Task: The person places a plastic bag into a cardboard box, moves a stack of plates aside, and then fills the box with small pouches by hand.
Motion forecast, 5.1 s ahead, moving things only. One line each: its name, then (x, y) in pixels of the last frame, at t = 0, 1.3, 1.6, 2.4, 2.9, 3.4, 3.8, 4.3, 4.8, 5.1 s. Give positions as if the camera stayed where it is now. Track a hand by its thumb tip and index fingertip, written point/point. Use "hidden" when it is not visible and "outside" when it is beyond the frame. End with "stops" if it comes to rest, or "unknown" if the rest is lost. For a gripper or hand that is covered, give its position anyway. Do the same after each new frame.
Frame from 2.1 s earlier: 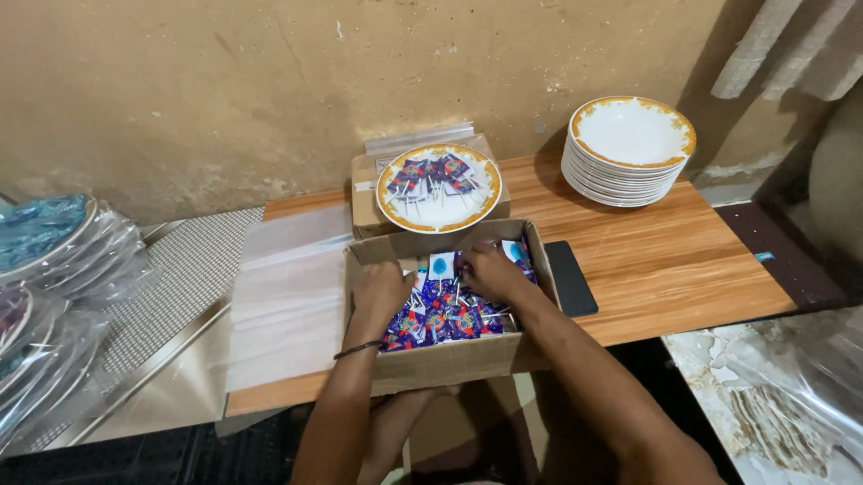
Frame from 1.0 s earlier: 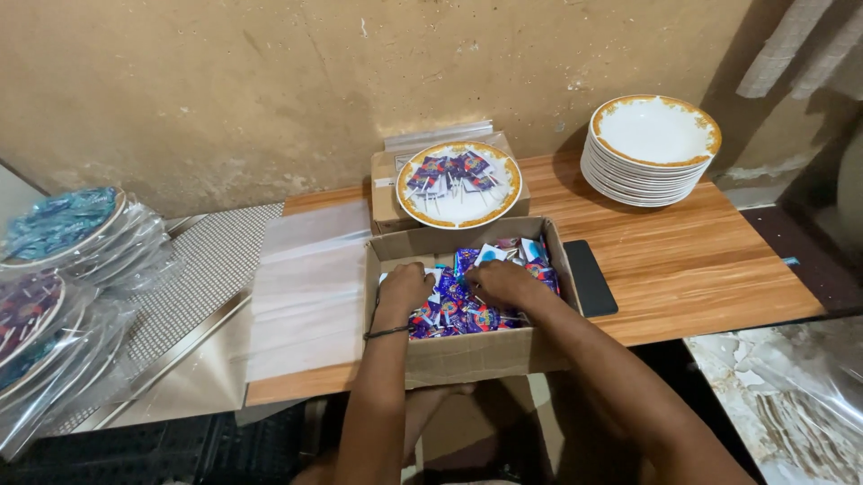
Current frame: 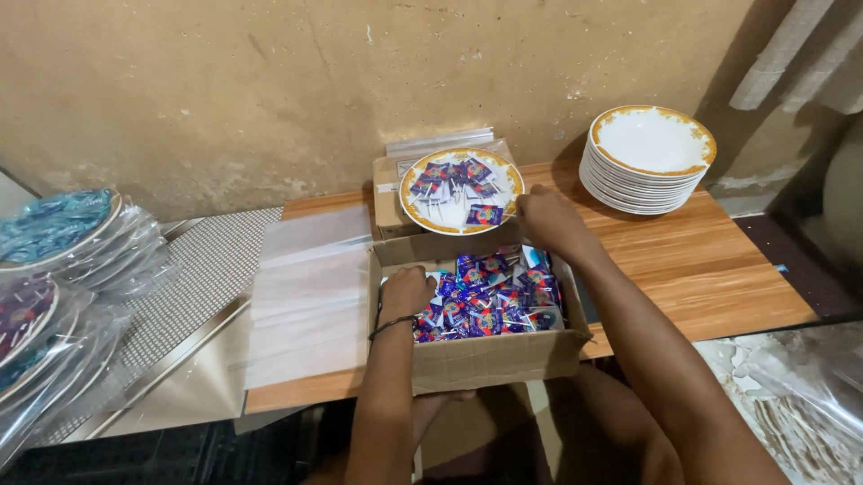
purple wrapped lollipop: (485, 214) (464, 174) (481, 170) stops
purple wrapped lollipop: hidden hidden hidden (430, 239) (440, 209) (439, 205) (430, 200) (437, 197) stops
left hand: (430, 281)/(421, 284) (430, 278)/(422, 281) (430, 279)/(421, 282) (408, 232)/(406, 233) (430, 224)/(428, 222) (424, 216)/(422, 214) (419, 210)/(421, 213) (430, 217)/(426, 222) (429, 282)/(417, 284) (425, 279)/(417, 285)
right hand: (519, 217)/(521, 215) (476, 181)/(479, 182) (476, 238)/(485, 242) (486, 285)/(490, 284) (487, 284)/(490, 282) (489, 285)/(491, 283) (488, 285)/(490, 283) (487, 286)/(490, 284) (481, 284)/(490, 285) (443, 286)/(453, 289)

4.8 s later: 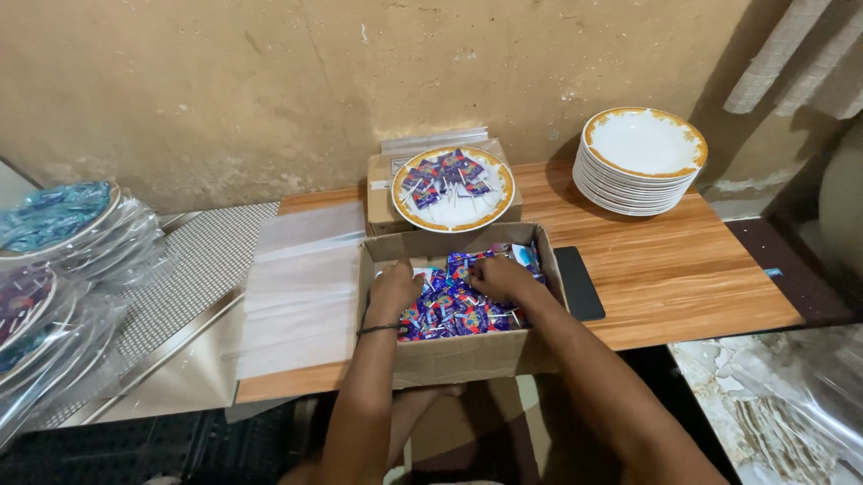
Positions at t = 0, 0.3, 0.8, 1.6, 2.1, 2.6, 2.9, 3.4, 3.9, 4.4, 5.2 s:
purple wrapped lollipop: hidden hidden (438, 269) (486, 190) (482, 184) stops
purple wrapped lollipop: hidden hidden hidden hidden hidden hidden hidden (444, 225) (445, 211) (453, 190) (447, 193)
left hand: (420, 279)/(409, 280) (416, 275)/(409, 281) (402, 271)/(405, 279) (412, 273)/(410, 281) (426, 284)/(421, 283) (425, 288)/(422, 286) (420, 286)/(418, 289) (420, 236)/(422, 231) (430, 216)/(429, 217) (439, 202)/(439, 205) (432, 292)/(412, 282)
right hand: (471, 281)/(480, 283) (433, 282)/(444, 286) (441, 271)/(445, 269) (507, 203)/(510, 201) (496, 198)/(493, 199) (488, 215)/(481, 213) (476, 251)/(487, 258) (475, 281)/(483, 282) stops

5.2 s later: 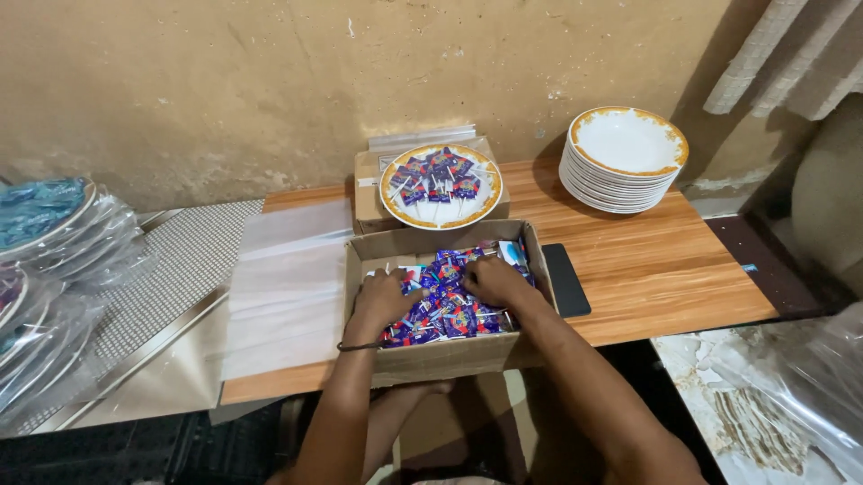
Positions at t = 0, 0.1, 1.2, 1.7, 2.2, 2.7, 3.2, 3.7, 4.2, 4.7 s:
purple wrapped lollipop: hidden hidden (470, 273) (464, 202) (465, 189) (464, 186) (461, 184) (454, 188) (464, 194) (464, 194)
purple wrapped lollipop: hidden hidden (389, 276) (392, 274) hidden hidden hidden hidden hidden (417, 235)
left hand: (421, 291)/(401, 281) (427, 294)/(405, 281) (377, 299)/(376, 298) (377, 278)/(377, 273) (379, 275)/(380, 271) (380, 274)/(381, 275) (379, 276)/(380, 275) (381, 276)/(380, 275) (376, 276)/(376, 279) (387, 249)/(386, 244)
right hand: (465, 283)/(471, 282) (465, 282)/(472, 283) (484, 241)/(483, 244) (497, 204)/(498, 199) (480, 199)/(483, 199) (485, 184)/(488, 187) (476, 192)/(478, 194) (463, 195)/(464, 200) (465, 246)/(468, 244) (471, 278)/(477, 274)

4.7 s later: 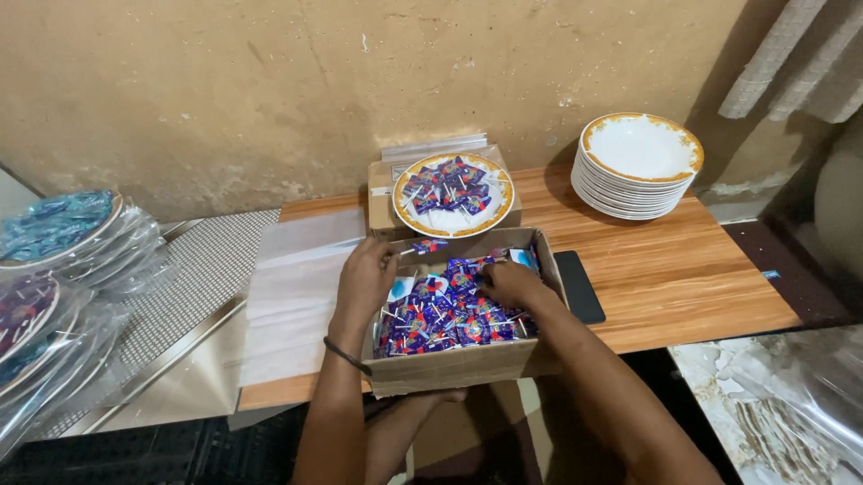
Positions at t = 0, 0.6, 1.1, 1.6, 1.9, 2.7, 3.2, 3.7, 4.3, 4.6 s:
purple wrapped lollipop: (427, 247) (437, 216) (438, 215) (438, 206) stops
purple wrapped lollipop: hidden hidden hidden hidden hidden hidden hidden hidden (452, 240) (476, 213)
left hand: (397, 261)/(396, 257) (422, 229)/(419, 225) (421, 220)/(418, 219) (421, 221)/(418, 212) (427, 219)/(425, 220) (417, 245)/(414, 252) (423, 297)/(420, 278) (419, 291)/(420, 275) (414, 284)/(413, 283) (410, 284)/(410, 285)
right hand: (481, 289)/(488, 284) (482, 287)/(486, 284) (480, 289)/(489, 286) (479, 288)/(489, 286) (479, 287)/(490, 287) (481, 286)/(486, 288) (477, 294)/(476, 279) (455, 298)/(457, 287) (476, 251)/(469, 248) (495, 216)/(493, 205)

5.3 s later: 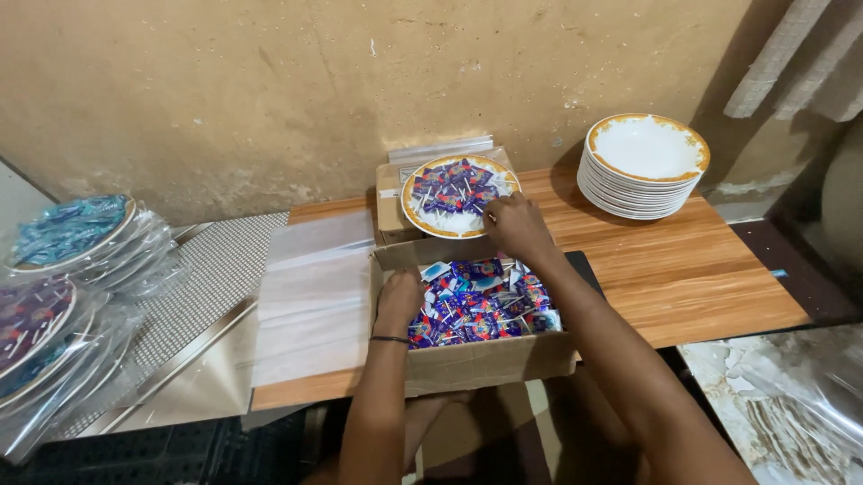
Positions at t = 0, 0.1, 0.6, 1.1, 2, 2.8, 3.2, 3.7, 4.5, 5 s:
purple wrapped lollipop: hidden hidden (425, 265) (436, 245) (430, 208) stops
left hand: (418, 286)/(417, 285) (418, 284)/(416, 285) (410, 289)/(411, 285) (410, 248)/(411, 246) (425, 221)/(420, 223) (433, 224)/(428, 220) (428, 292)/(414, 271) (427, 295)/(428, 277) (421, 278)/(419, 270) (422, 272)/(420, 268)
right hand: (487, 217)/(490, 217) (487, 223)/(489, 223) (493, 288)/(502, 290) (491, 288)/(492, 284) (491, 289)/(495, 285) (490, 289)/(495, 285) (492, 289)/(497, 281) (493, 291)/(489, 267) (496, 279)/(495, 274) (511, 221)/(509, 217)

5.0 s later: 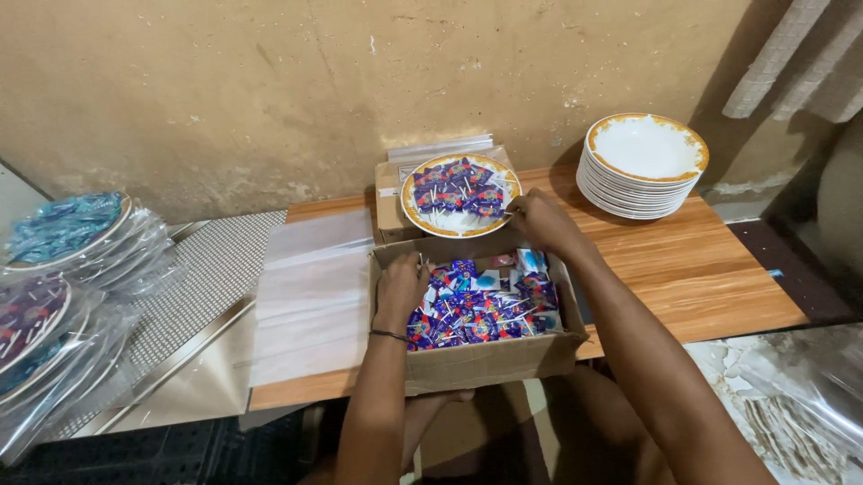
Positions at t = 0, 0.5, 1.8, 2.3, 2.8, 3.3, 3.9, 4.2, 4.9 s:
purple wrapped lollipop: hidden hidden hidden (429, 240) (456, 210) (452, 212) (448, 215) (451, 205) (448, 200)
left hand: (423, 268)/(421, 265) (421, 266)/(418, 267) (416, 264)/(411, 261) (410, 254)/(411, 248) (440, 228)/(440, 227) (446, 231)/(443, 229) (431, 225)/(429, 230) (443, 217)/(442, 223) (445, 206)/(440, 209)
right hand: (513, 218)/(511, 213) (504, 203)/(507, 200) (498, 220)/(496, 221) (498, 275)/(499, 279) stops

